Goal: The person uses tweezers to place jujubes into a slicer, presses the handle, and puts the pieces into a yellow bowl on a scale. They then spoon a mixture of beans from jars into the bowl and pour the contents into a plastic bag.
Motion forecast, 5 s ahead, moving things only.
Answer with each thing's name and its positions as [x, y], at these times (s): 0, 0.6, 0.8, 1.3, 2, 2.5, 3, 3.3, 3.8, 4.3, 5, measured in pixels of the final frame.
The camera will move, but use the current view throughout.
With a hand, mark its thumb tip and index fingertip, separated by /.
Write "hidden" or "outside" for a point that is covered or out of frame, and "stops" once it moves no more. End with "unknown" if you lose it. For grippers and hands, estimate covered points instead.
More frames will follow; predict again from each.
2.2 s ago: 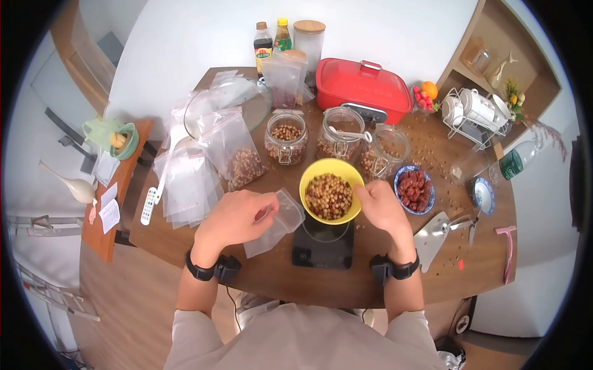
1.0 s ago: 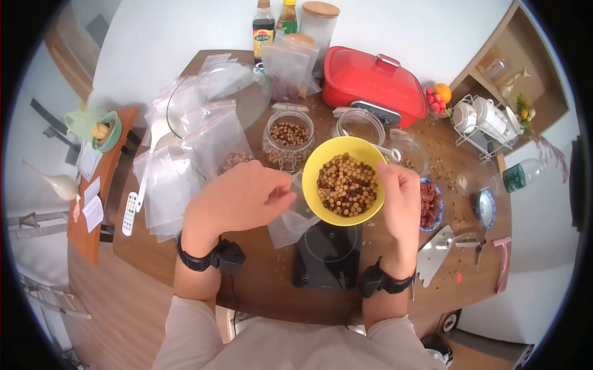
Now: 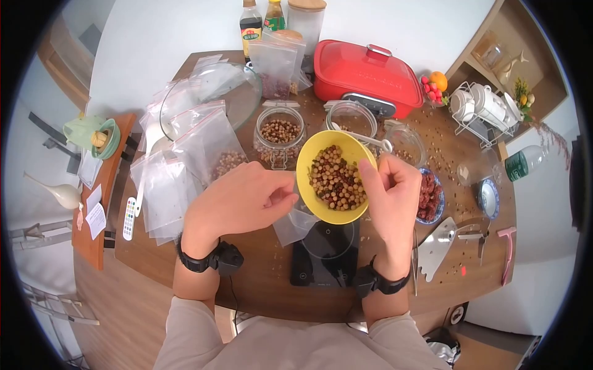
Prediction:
yellow bowl: [335, 178] [335, 178] [335, 177] [335, 174] [334, 172] [335, 170] [336, 171] [335, 174] [378, 169] [354, 173] [333, 230]
clear plastic zip bag: [295, 218] [298, 218] [298, 215] [299, 215] [303, 212] [304, 211] [304, 207] [305, 206] [301, 194] [259, 192] [226, 179]
left hand: [292, 199]/[276, 196] [294, 201]/[281, 198] [294, 197]/[281, 195] [295, 197]/[280, 193] [291, 197]/[281, 192] [293, 196]/[280, 191] [289, 194]/[281, 189] [288, 193]/[285, 186] [283, 196]/[275, 189] [236, 173]/[230, 168] [268, 218]/[272, 204]
right hand: [356, 163]/[388, 190] [351, 172]/[386, 191] [349, 174]/[386, 192] [348, 175]/[386, 191] [345, 180]/[385, 194] [342, 185]/[385, 199] [341, 199]/[379, 201] [341, 205]/[376, 199] [425, 200]/[414, 197] [397, 171]/[403, 184] [359, 223]/[362, 234]

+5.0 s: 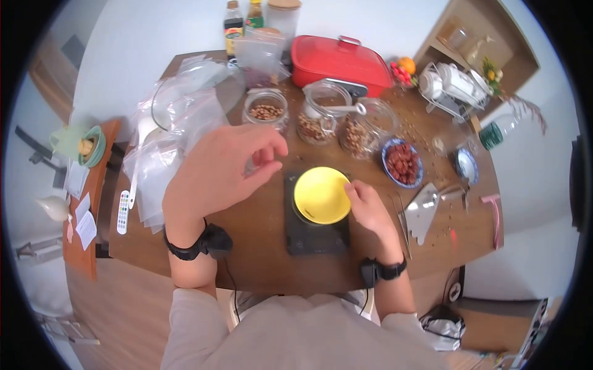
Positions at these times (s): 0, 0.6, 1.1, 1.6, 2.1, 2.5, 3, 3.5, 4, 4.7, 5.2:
glass clip-top jar of mixed beans: [322, 115] [322, 115] [322, 115] [322, 115] [322, 115] [322, 115] [322, 115] [322, 115] [322, 115] [326, 115] [330, 130]
left hand: [268, 163]/[271, 149] [407, 287]/[405, 280] [414, 318]/[411, 325] [436, 267]/[452, 275] unknown

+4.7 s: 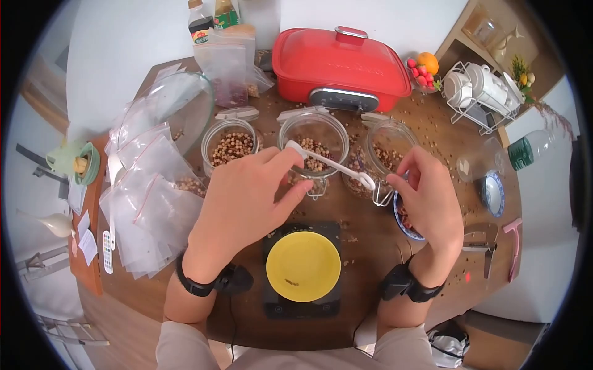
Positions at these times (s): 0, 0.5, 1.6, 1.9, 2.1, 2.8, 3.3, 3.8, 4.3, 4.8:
glass clip-top jar of mixed beans: [312, 153] [315, 181] stops
white long-handled spoon: [329, 163] [329, 163] [349, 164] [347, 175] [347, 166] [380, 154] [367, 201] [337, 236] [367, 228] [385, 168]
left hand: [307, 185]/[298, 170] [301, 214]/[290, 205] [285, 213]/[289, 182] [281, 210]/[288, 183] [279, 209]/[287, 182] [284, 210]/[286, 172] [282, 205]/[271, 198] [279, 207]/[269, 200] [281, 208]/[272, 201] [280, 209]/[274, 198]
right hand: [393, 180]/[404, 176] [367, 228]/[360, 194] [369, 145]/[365, 155] [386, 130]/[371, 151] [393, 126]/[375, 145] [454, 121]/[438, 131] [428, 123]/[417, 144] [341, 209]/[341, 221] [427, 173]/[393, 207] [464, 141]/[434, 144]

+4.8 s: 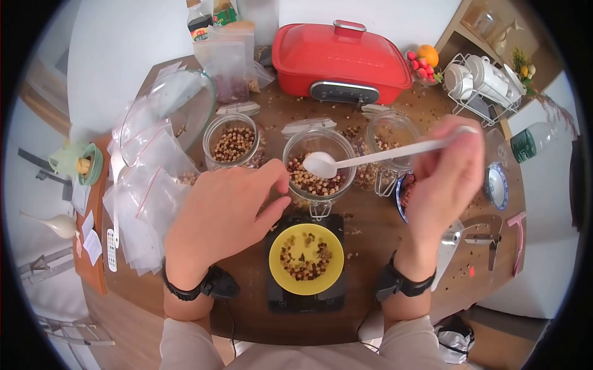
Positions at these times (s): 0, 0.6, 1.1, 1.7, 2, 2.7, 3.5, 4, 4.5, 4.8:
white long-handled spoon: [385, 155] [328, 158] [339, 157] [358, 149] [376, 143] [364, 197] [375, 205] [363, 158] [314, 173] [361, 170]
left hand: [281, 199]/[275, 188] [283, 188]/[268, 171] [280, 172]/[264, 162] [280, 172]/[265, 167] [280, 169]/[266, 165] [280, 171]/[265, 166] [266, 167]/[255, 161] [272, 174]/[278, 159] [272, 176]/[279, 163] [274, 176]/[281, 164]
right hand: [463, 126]/[433, 130] [351, 131]/[344, 137] [378, 113]/[361, 133] [432, 106]/[409, 119] [452, 111]/[432, 117] [416, 113]/[398, 143] [459, 132]/[418, 167] [391, 139]/[378, 146] [329, 154]/[324, 165] [403, 118]/[376, 147]

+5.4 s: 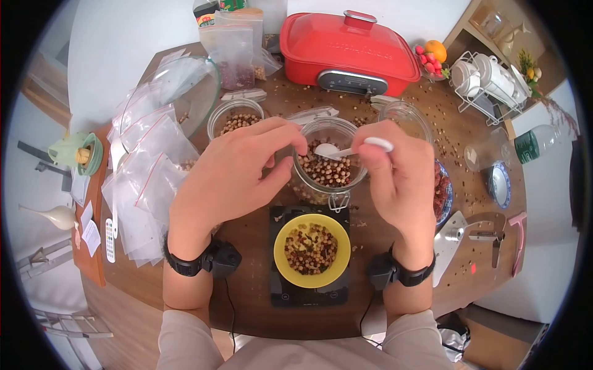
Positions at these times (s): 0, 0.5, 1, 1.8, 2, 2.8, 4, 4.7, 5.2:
white long-handled spoon: [350, 151] [335, 172] [349, 158] [358, 142] [344, 159] [353, 150] [342, 155] [337, 159] [350, 156]
left hand: [282, 163]/[294, 151] [279, 162]/[291, 151] [290, 176]/[292, 156] [305, 187]/[289, 153] stops
right hand: [356, 141]/[358, 141] [340, 155]/[341, 156] [336, 163]/[343, 151] [386, 110]/[374, 129] [349, 133]/[349, 147] [349, 149]/[349, 145] [346, 139]/[346, 148] [368, 126]/[347, 150] [356, 128]/[355, 142]

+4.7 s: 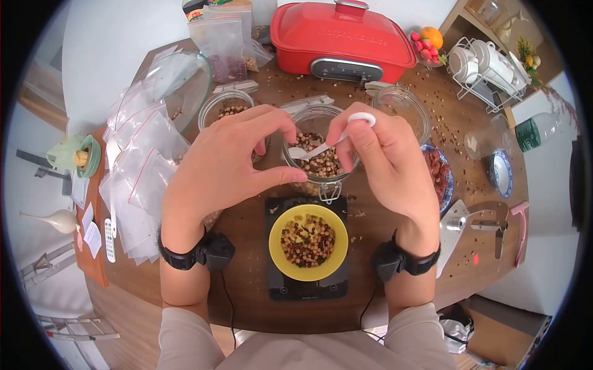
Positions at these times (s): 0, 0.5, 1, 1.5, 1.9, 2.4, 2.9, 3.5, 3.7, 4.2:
white long-handled spoon: [327, 144] [341, 141] [368, 123] [367, 122] [354, 136] [369, 121] [384, 115] [338, 131] [347, 145] [353, 127]
left hand: [294, 178]/[278, 142] [294, 178]/[278, 142] [294, 177]/[278, 142] [294, 178]/[278, 142] [295, 175]/[279, 141] [288, 130]/[282, 120] [283, 140]/[275, 123] [288, 156]/[283, 130] [288, 157]/[283, 131] [292, 171]/[286, 133]
right hand: [358, 108]/[338, 136] [345, 111]/[347, 127] [435, 82]/[396, 101] [414, 88]/[379, 111] [383, 86]/[364, 116] [439, 79]/[413, 91] [464, 86]/[437, 88] [368, 103]/[350, 128] [378, 99]/[358, 129] [386, 87]/[367, 113]

